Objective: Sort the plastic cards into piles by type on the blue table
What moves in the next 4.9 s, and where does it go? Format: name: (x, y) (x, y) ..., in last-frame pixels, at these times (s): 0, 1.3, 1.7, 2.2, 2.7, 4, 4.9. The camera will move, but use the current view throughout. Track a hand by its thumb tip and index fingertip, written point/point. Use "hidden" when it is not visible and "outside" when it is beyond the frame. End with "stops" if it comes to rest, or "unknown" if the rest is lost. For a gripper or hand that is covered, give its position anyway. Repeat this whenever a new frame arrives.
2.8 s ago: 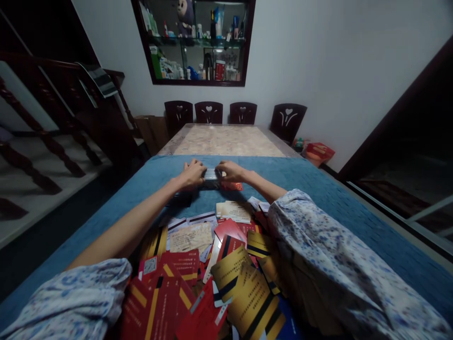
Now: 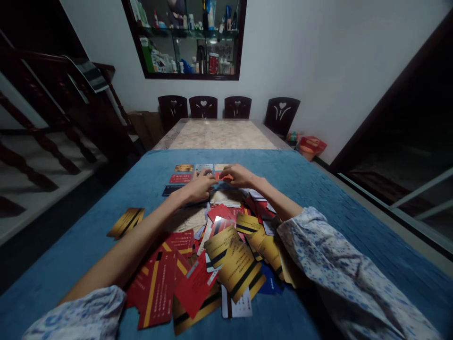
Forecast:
glossy black patterned card: hidden (234, 201) (235, 198) (236, 194) (236, 192) (229, 183) (207, 170)
left hand: (209, 190)/(219, 187) (226, 201)/(225, 206) (227, 201)/(226, 204) (222, 194)/(227, 197) (218, 194)/(228, 186) (217, 192)/(223, 178) (197, 178)/(201, 169)
right hand: (225, 180)/(218, 180) (243, 202)/(233, 200) (241, 199)/(235, 200) (243, 190)/(237, 194) (245, 189)/(233, 184) (237, 192)/(227, 177) (217, 177)/(212, 171)

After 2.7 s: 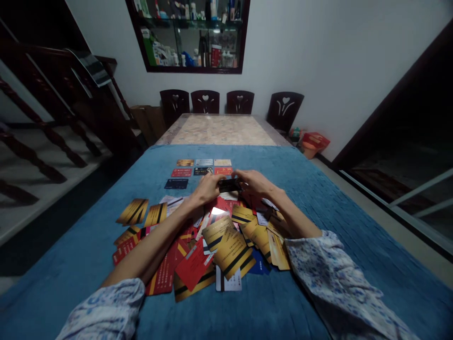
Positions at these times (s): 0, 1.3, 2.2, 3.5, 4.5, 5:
glossy black patterned card: (229, 184) (224, 177) (205, 165) (200, 168) (205, 172) (205, 172)
left hand: (216, 187)/(226, 180) (215, 186)/(221, 172) (197, 172)/(201, 164) (194, 178)/(197, 172) (199, 175)/(203, 172) (216, 184)/(221, 180)
right hand: (242, 183)/(231, 178) (235, 186)/(226, 172) (216, 171)/(212, 166) (212, 175)/(209, 173) (222, 168)/(218, 168) (242, 177)/(236, 175)

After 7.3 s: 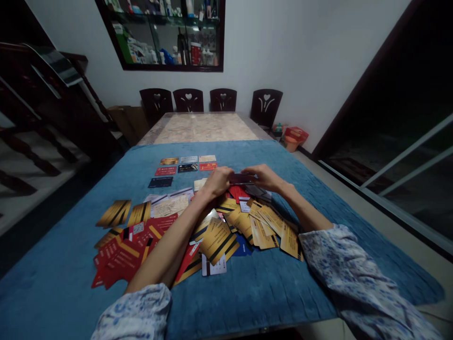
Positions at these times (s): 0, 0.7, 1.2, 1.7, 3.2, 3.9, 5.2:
pale lavender plastic card: (241, 178) (238, 177) (238, 176) (235, 176) (211, 166) (194, 159) (186, 158)
left hand: (225, 180)/(233, 180) (225, 181)/(234, 177) (226, 178)/(233, 175) (234, 186)/(230, 179) (205, 173)/(205, 169) (188, 166)/(189, 164) (179, 165)/(185, 165)
right hand: (246, 178)/(239, 177) (247, 181)/(237, 174) (242, 186)/(234, 170) (241, 183)/(236, 173) (220, 173)/(219, 169) (205, 165)/(203, 162) (199, 163)/(194, 163)

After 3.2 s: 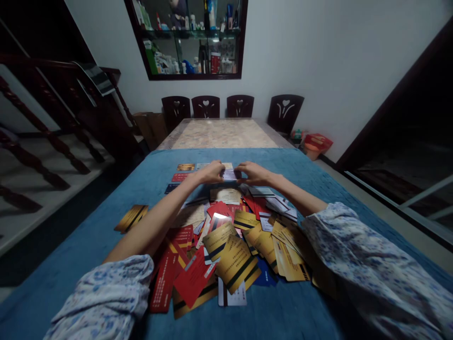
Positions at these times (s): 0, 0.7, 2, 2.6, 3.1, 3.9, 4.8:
pale lavender plastic card: (229, 175) (212, 165) (203, 164) (204, 165) stops
left hand: (222, 181)/(222, 177) (205, 173)/(206, 171) (195, 171)/(201, 170) (195, 170)/(201, 170) (197, 171)/(204, 168) (201, 201)/(218, 191) (255, 250)/(245, 211)
right hand: (238, 182)/(236, 177) (221, 172)/(220, 169) (214, 169)/(210, 169) (215, 169)/(210, 169) (221, 170)/(214, 167) (229, 235)/(220, 214) (255, 230)/(243, 214)

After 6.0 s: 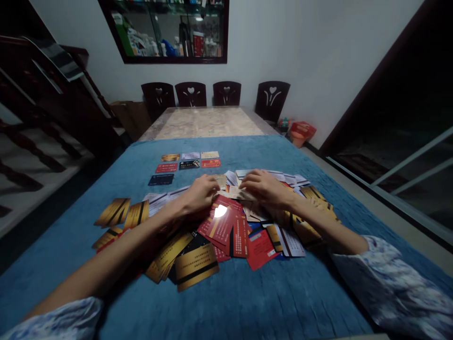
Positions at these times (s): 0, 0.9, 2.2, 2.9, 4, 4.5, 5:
bunch of cream cards: (219, 182) (219, 182) (219, 182) (208, 184) (217, 185) (234, 183) (230, 184)
left hand: (217, 192)/(222, 194) (249, 225)/(252, 211) (197, 205)/(198, 206) (199, 206)/(204, 199) (213, 192)/(212, 189) (254, 206)/(259, 201) (198, 193)/(197, 194)
right hand: (245, 191)/(237, 191) (247, 195)/(239, 194) (241, 202)/(236, 201) (211, 204)/(210, 199) (219, 192)/(214, 181) (270, 194)/(251, 186) (232, 182)/(222, 183)

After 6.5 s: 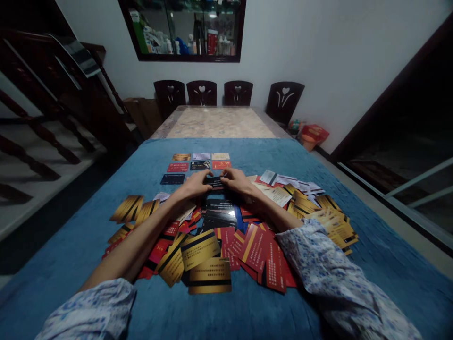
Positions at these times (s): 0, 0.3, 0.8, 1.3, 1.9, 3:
left hand: (211, 188)/(213, 178) (211, 195)/(214, 178) (209, 192)/(212, 192) (202, 183)/(210, 182) (200, 187)/(209, 179) (199, 188)/(202, 181)
right hand: (221, 180)/(219, 178) (221, 179)/(219, 178) (217, 181)/(217, 184) (224, 182)/(215, 180) (220, 188)/(215, 176) (213, 188)/(214, 177)

